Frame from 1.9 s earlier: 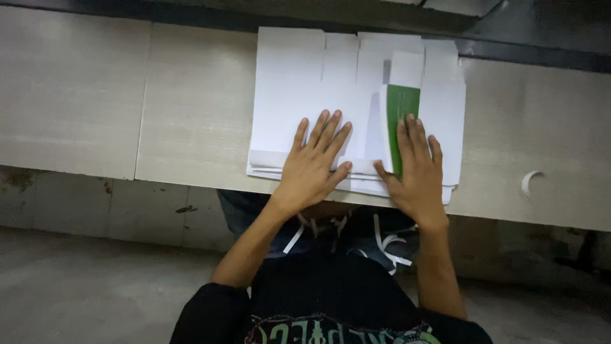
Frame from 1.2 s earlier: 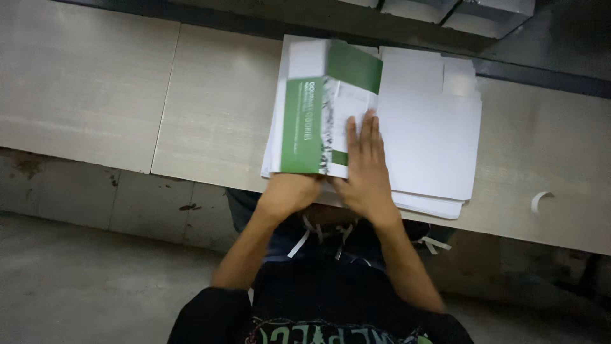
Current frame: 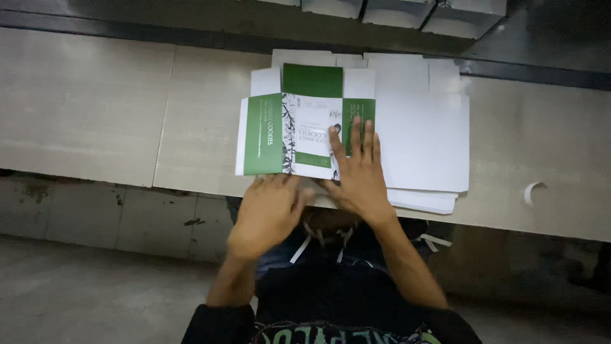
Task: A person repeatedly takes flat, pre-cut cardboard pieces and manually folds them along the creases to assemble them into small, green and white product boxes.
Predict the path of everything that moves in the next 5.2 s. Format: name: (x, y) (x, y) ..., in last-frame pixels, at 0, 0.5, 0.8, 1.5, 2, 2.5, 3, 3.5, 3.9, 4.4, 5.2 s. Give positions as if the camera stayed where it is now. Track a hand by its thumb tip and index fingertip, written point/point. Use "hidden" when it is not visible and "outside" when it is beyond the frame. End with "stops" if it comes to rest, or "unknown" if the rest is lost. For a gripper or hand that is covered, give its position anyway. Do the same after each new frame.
green and white cardboard cookie box: (310, 124) (315, 111) (259, 82) (307, 103) (313, 107) (322, 112) (324, 108) (338, 95) (339, 93) (260, 111) (358, 191)
white adhesive backing strip: hidden hidden hidden hidden hidden hidden hidden hidden (376, 188) (398, 200) (471, 209)
left hand: (309, 200)/(302, 187) (307, 176)/(326, 141) (289, 138)/(212, 120) (345, 178)/(340, 171) (344, 176)/(343, 178) (348, 174)/(345, 178) (344, 166)/(339, 171) (346, 161)/(340, 173) (372, 189)/(350, 176) (162, 202)/(152, 138) (358, 140)/(347, 134)
right hand: (315, 187)/(333, 133) (335, 176)/(365, 126) (327, 216)/(357, 183) (359, 191)/(373, 183) (356, 201)/(374, 199) (356, 194)/(372, 195) (357, 199)/(372, 198) (369, 190)/(365, 185) (390, 187)/(389, 195) (450, 207)/(449, 209) (389, 183)/(395, 125)

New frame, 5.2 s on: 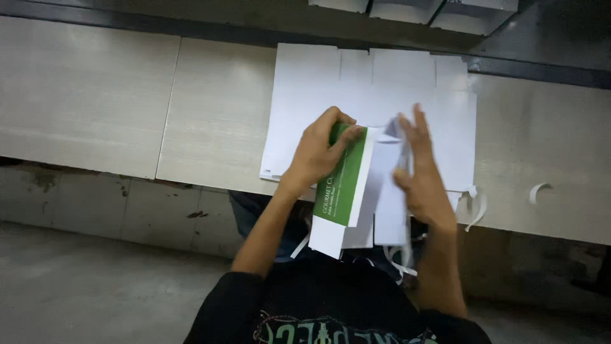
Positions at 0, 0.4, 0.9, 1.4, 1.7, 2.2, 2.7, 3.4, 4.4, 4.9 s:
green and white cardboard cookie box: (361, 186) (357, 191) (359, 193) (356, 194) (361, 189) (370, 144) (364, 150) (368, 147) (348, 185) (347, 206)
left hand: (361, 135)/(351, 129) (348, 129)/(344, 139) (359, 137)/(348, 146) (355, 136)/(346, 143) (362, 135)/(354, 141) (357, 80)/(351, 74) (347, 129)/(353, 100) (344, 129)/(352, 99) (352, 155)/(358, 94) (352, 134)/(348, 111)
right hand: (392, 180)/(400, 121) (361, 168)/(370, 128) (361, 171)/(370, 136) (363, 163)/(370, 141) (368, 133)/(368, 144) (384, 105)/(377, 89) (367, 124)/(366, 97) (347, 211)/(343, 184) (345, 221)/(353, 168) (356, 228)/(366, 198)

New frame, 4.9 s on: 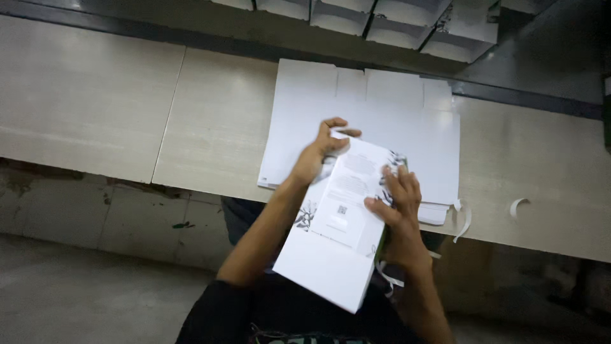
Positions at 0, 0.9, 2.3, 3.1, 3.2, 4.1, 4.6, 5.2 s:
green and white cardboard cookie box: (344, 215) (388, 169) (379, 168) (355, 161) (352, 163) (339, 153) (339, 154) (349, 168)
short white adhesive backing strip: hidden hidden hidden hidden hidden hidden (384, 178) (458, 170)
left hand: (349, 147)/(346, 126) (372, 191)/(357, 157) (363, 225)/(361, 176) (360, 188)/(384, 174) (358, 189)/(384, 172) (354, 187)/(379, 167) (367, 196)/(381, 166) (350, 198)/(367, 177)
right hand: (353, 236)/(363, 206) (377, 201)/(405, 190) (403, 185)/(407, 176) (371, 194)/(374, 197) (372, 190)/(374, 193) (381, 183)/(383, 187) (387, 187)/(384, 185) (486, 173)/(491, 169)

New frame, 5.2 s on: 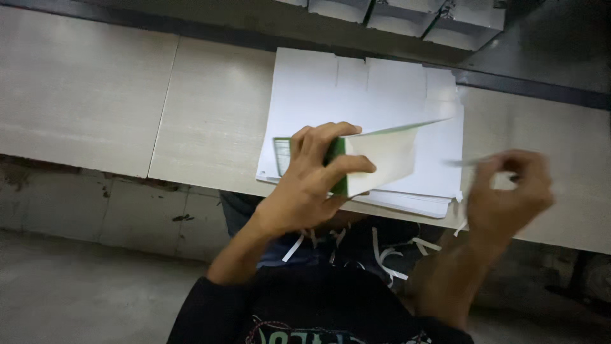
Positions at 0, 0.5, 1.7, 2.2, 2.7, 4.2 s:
green and white cardboard cookie box: (351, 161) (393, 169) (383, 169) (374, 164) (381, 166) hidden
short white adhesive backing strip: (464, 162) (483, 131) stops
left hand: (352, 191)/(371, 171) (364, 217)/(363, 177) (346, 155)/(354, 141) (332, 182)/(351, 134) (367, 202)/(380, 196) (349, 201)/(362, 167)
right hand: (493, 166)/(499, 161) (420, 188)/(432, 140) (373, 211)/(410, 174) (381, 200)/(384, 174) (383, 205)/(381, 177) outside

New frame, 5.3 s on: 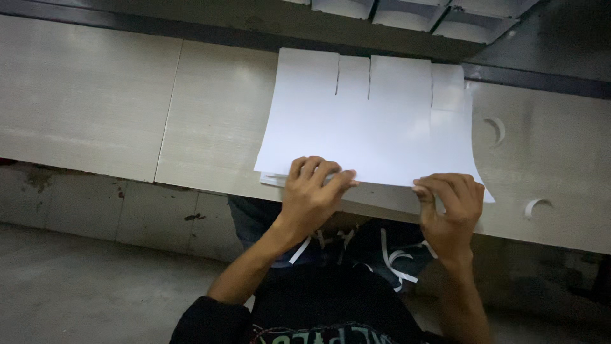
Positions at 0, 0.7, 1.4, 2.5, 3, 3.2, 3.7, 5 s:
green and white cardboard cookie box: (368, 122) (364, 115) (369, 117) (370, 129) (351, 122) (372, 121) (338, 109) (316, 114)
left hand: (357, 184)/(354, 181) (334, 165)/(337, 133) (340, 164)/(337, 133) (359, 183)/(355, 180) (355, 178)/(353, 153) (359, 172)/(364, 143) (347, 183)/(351, 183) (315, 195)/(305, 173)
right hand: (415, 187)/(417, 187) (395, 166)/(394, 138) (387, 189)/(414, 147) (414, 191)/(438, 178) (382, 176)/(404, 141) (451, 180)/(458, 164) (356, 174)/(361, 118) (323, 178)/(351, 123)

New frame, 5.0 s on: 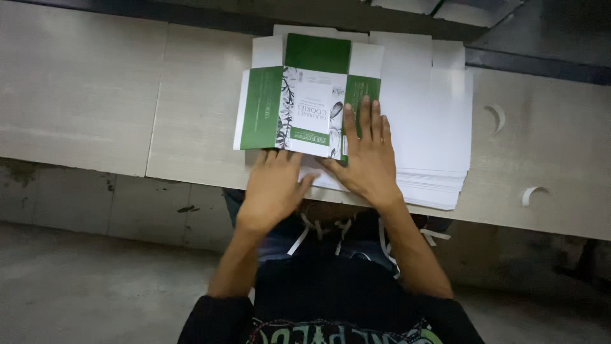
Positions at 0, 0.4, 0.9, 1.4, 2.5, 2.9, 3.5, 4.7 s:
green and white cardboard cookie box: (313, 103) (321, 95) (313, 83) (309, 87) (375, 79) (372, 79) (310, 113) (356, 180)
white adhesive backing strip: hidden hidden hidden hidden hidden (357, 166) hidden (488, 109)
left hand: (313, 187)/(302, 165) (299, 154)/(316, 116) (308, 138)/(269, 115) (345, 179)/(351, 157) (352, 165)/(353, 162) (356, 164)/(352, 160) (148, 153)/(167, 137) (351, 112)/(341, 123)
right hand: (321, 169)/(349, 112) (349, 156)/(364, 110) (339, 180)/(344, 172) (353, 172)/(361, 166) (358, 169)/(368, 171) (363, 163)/(371, 176) (463, 176)/(516, 146) (359, 152)/(369, 112)

